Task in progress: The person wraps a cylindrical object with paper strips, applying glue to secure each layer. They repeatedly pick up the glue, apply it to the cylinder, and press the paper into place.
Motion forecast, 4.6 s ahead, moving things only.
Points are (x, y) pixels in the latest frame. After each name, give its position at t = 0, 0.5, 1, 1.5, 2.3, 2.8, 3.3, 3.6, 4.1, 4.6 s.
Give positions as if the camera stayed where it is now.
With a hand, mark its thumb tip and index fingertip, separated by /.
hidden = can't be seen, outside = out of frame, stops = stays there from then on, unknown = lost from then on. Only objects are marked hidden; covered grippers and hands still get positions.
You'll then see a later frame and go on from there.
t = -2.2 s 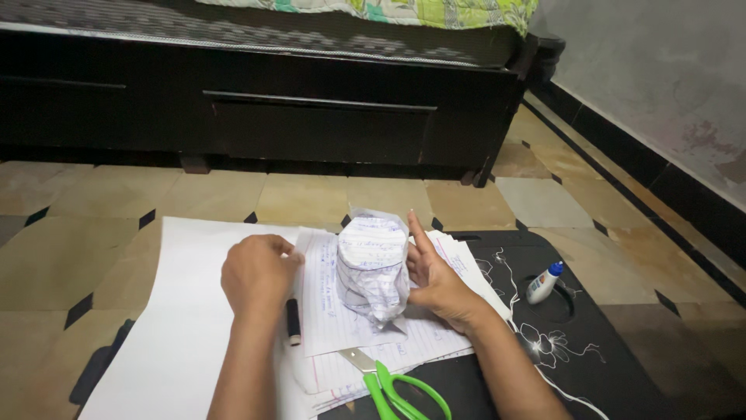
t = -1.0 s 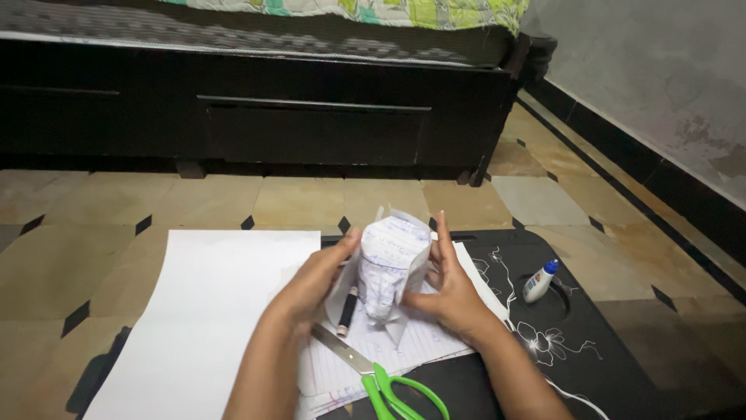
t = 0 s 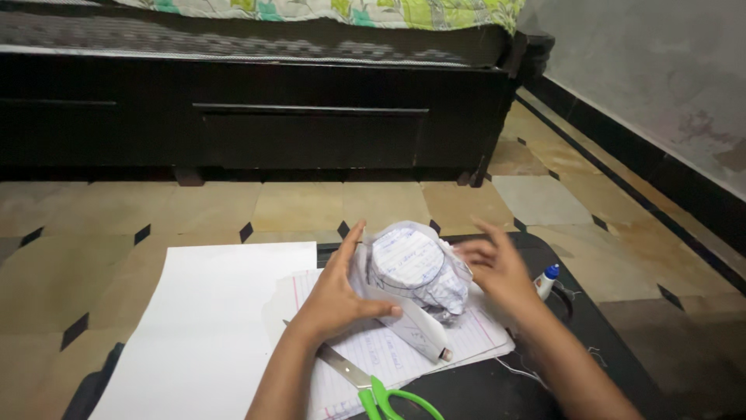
paper-wrapped cylinder: (414, 271) (405, 270) (397, 270) (394, 272) (395, 273) (394, 275) (389, 268) stops
white glue bottle with blue cap: (545, 281) (545, 281) (545, 281) (545, 281) (545, 281) (545, 281) (540, 283) (483, 291) (427, 317) (406, 322)
black thread spool: (444, 354) (479, 337) (489, 283) (495, 255) stops
green-handled scissors: (375, 392) (375, 392) (375, 392) (375, 392) (375, 392) (375, 392) (375, 392) (375, 392) (379, 403) outside
lined notebook sheet with handwriting: (408, 323) (423, 320) (422, 309) (404, 311) (402, 315) (397, 347) (383, 346) stops
left hand: (398, 319)/(361, 223) (399, 317)/(374, 242) (405, 315)/(343, 223) (388, 328)/(355, 233) (387, 309)/(360, 222) (392, 297)/(366, 205) (392, 284)/(318, 210) (349, 320)/(317, 268) (303, 382)/(321, 364) (316, 308)/(307, 277)
right hand: (464, 266)/(476, 227) (474, 337)/(490, 300) (453, 275)/(468, 236) (419, 312)/(482, 215) (427, 297)/(470, 211) (453, 357)/(488, 252) (527, 293)/(549, 280) (482, 311)/(489, 286) (425, 331)/(413, 304) (401, 330)/(395, 315)

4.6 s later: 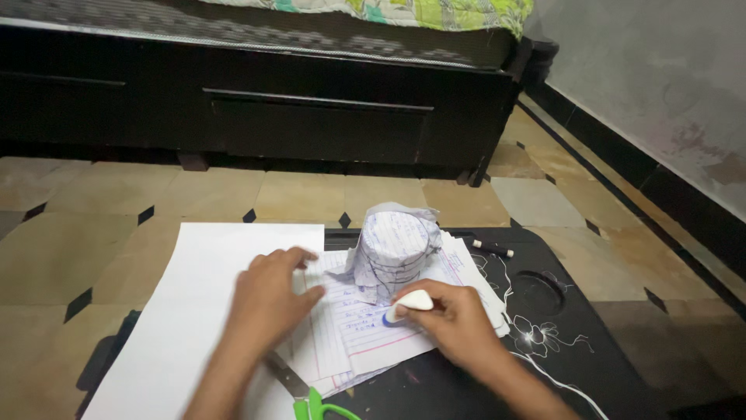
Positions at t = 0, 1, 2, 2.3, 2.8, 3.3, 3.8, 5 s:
white glue bottle with blue cap: (408, 306) (459, 308) (431, 290) (395, 331) (406, 311) (462, 284) (549, 289) (547, 280)
lined notebook sheet with handwriting: (373, 327) (373, 327) (373, 327) (373, 327) (373, 327) (373, 327) (407, 320) (427, 285)
left hand: (320, 290)/(312, 260) (359, 329)/(308, 259) (350, 325)/(309, 255) (351, 323)/(309, 254) (351, 324)/(309, 256) (347, 324)/(306, 256) (375, 352)/(358, 327) (381, 295)/(375, 288)
right hand: (402, 315)/(396, 300) (458, 310)/(448, 304) (424, 287)/(419, 286) (398, 336)/(395, 328) (409, 309)/(406, 304) (460, 273)/(459, 271) (547, 285)/(564, 272) (528, 296)/(552, 261)

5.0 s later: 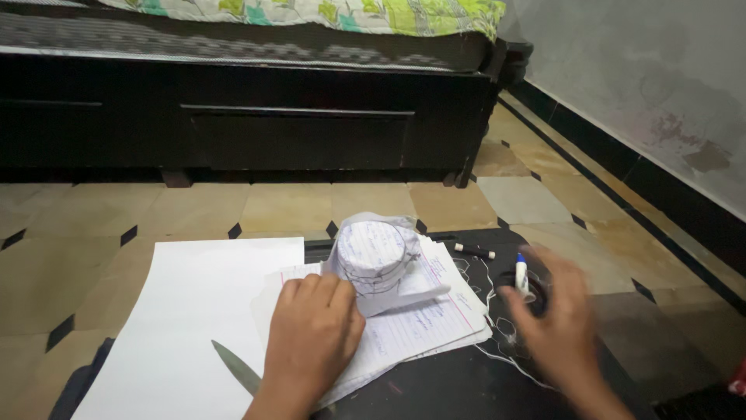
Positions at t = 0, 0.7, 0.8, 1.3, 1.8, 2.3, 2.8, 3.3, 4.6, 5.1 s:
paper-wrapped cylinder: (373, 259) (373, 259) (373, 259) (384, 251) (386, 249) (387, 251) (384, 253) (379, 260) (362, 263) (357, 257)
lined notebook sheet with handwriting: (396, 296) (390, 288) (395, 287) (387, 298) (383, 297) (358, 298) (345, 287) (362, 301) (362, 297) (337, 287)
left hand: (354, 309)/(347, 303) (382, 313)/(361, 262) (405, 316)/(382, 216) (378, 294)/(374, 208) (378, 293)/(372, 222) (378, 293)/(368, 220) (368, 291)/(366, 222) (371, 287)/(364, 225) (343, 312)/(299, 255) (338, 288)/(322, 276)
right hand: (506, 298)/(527, 261) (405, 282)/(410, 260) (405, 281)/(412, 258) (410, 267)/(420, 248) (351, 338)/(408, 287) (357, 300)/(411, 264) (353, 288)/(411, 260) (368, 305)/(401, 262) (402, 282)/(424, 242) (341, 290)/(366, 227)

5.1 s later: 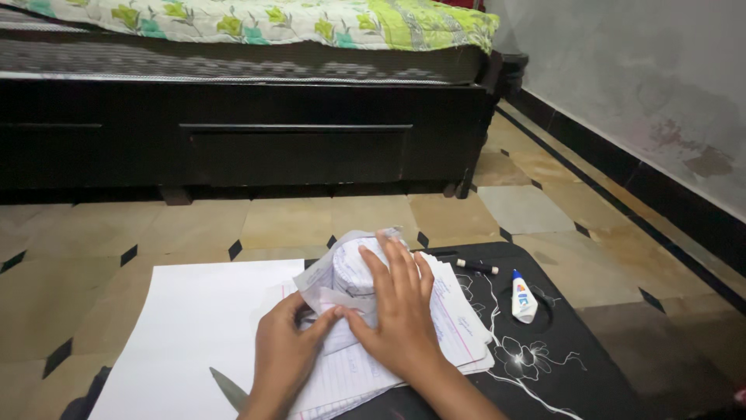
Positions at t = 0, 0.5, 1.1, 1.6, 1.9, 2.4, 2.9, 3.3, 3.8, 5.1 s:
paper-wrapped cylinder: (358, 278) (358, 278) (361, 272) (360, 267) (355, 256) (364, 278) (371, 289) (370, 288) (368, 281) (390, 257)
lined notebook sheet with handwriting: (338, 310) (328, 310) (336, 294) (334, 288) (330, 289) (371, 305) (372, 309) (377, 307) (371, 302) (378, 284)
left hand: (340, 309)/(324, 297) (338, 339)/(316, 300) (345, 318)/(328, 285) (339, 314)/(325, 307) (338, 315)/(328, 309) (337, 314)/(331, 311) (339, 313)/(335, 311) (352, 317)/(348, 310) (358, 326)/(353, 310) (366, 297)/(368, 224)
right hand: (342, 312)/(366, 249) (337, 298)/(363, 266) (343, 288)/(366, 270) (336, 280)/(367, 259) (340, 271)/(367, 245) (364, 276)/(350, 204) (381, 303)/(344, 284) (387, 295)/(352, 284) (367, 299)/(336, 243) (396, 293)/(392, 267)

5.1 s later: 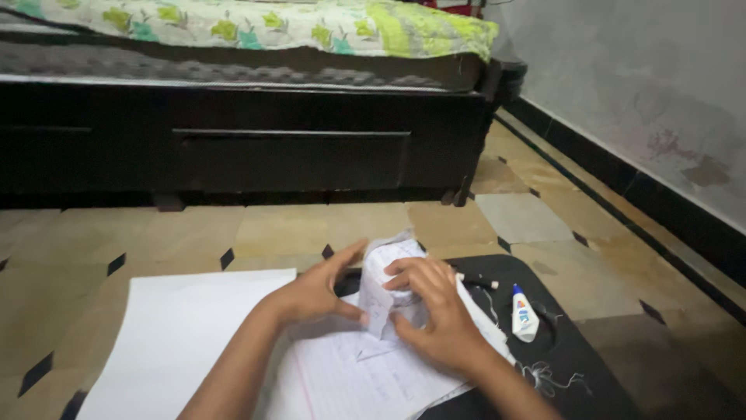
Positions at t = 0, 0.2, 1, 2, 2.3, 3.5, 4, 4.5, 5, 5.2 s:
paper-wrapped cylinder: (390, 280) (386, 277) (374, 294) (374, 292) (374, 289) (378, 290) (376, 292) (401, 288) (389, 278) (389, 281)
lined notebook sheet with handwriting: (377, 306) (373, 300) (368, 319) (373, 306) (373, 300) (377, 308) (373, 318) hidden hidden hidden
left hand: (364, 321)/(366, 240) (375, 331)/(379, 259) (389, 350)/(352, 267) (399, 327)/(356, 279) (399, 322)/(356, 275) (402, 332)/(354, 274) (404, 344)/(331, 253) (420, 314)/(402, 262) (395, 320)/(393, 279) (377, 304)/(384, 281)
right hand: (396, 319)/(393, 290) (398, 318)/(392, 291) (400, 328)/(385, 306) (377, 397)/(376, 370) (397, 395)/(396, 376) outside/(368, 397) (421, 340)/(414, 322) (392, 407)/(387, 366) outside/(363, 363) outside/(366, 359)

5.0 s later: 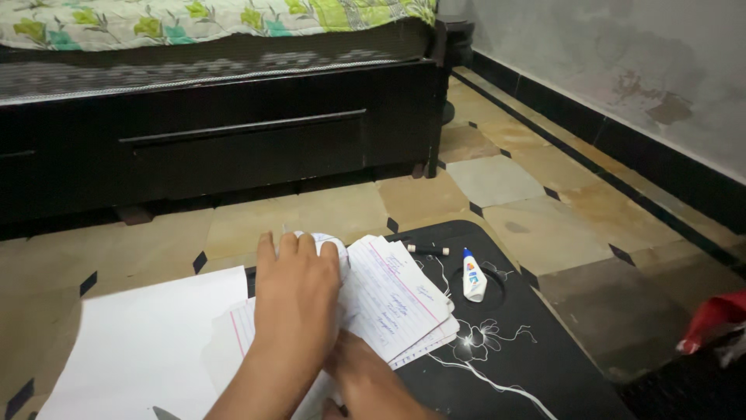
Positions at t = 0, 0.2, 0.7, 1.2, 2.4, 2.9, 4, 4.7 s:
paper-wrapped cylinder: (326, 259) (328, 262) (309, 274) (309, 274) (309, 274) (309, 274) (315, 275) (317, 274)
white glue bottle with blue cap: (473, 276) (473, 276) (466, 266) (439, 254) (315, 293) (334, 280) (475, 276) (473, 275)
lined notebook sheet with handwriting: hidden hidden hidden (289, 309) (292, 301) (292, 302) (299, 298) (293, 294)
left hand: (329, 300)/(323, 259) (309, 286)/(314, 263) (323, 316)/(304, 287) (345, 352)/(342, 321) (322, 329)/(315, 336) (323, 331)/(314, 336) (313, 313)/(296, 266) (308, 322)/(293, 267)
right hand: (334, 404)/(310, 346) (330, 407)/(311, 342) (459, 275)/(480, 270) (437, 257)/(430, 247) (325, 294)/(307, 294) (340, 285)/(325, 282) (473, 283)/(480, 252) (467, 283)/(473, 256)

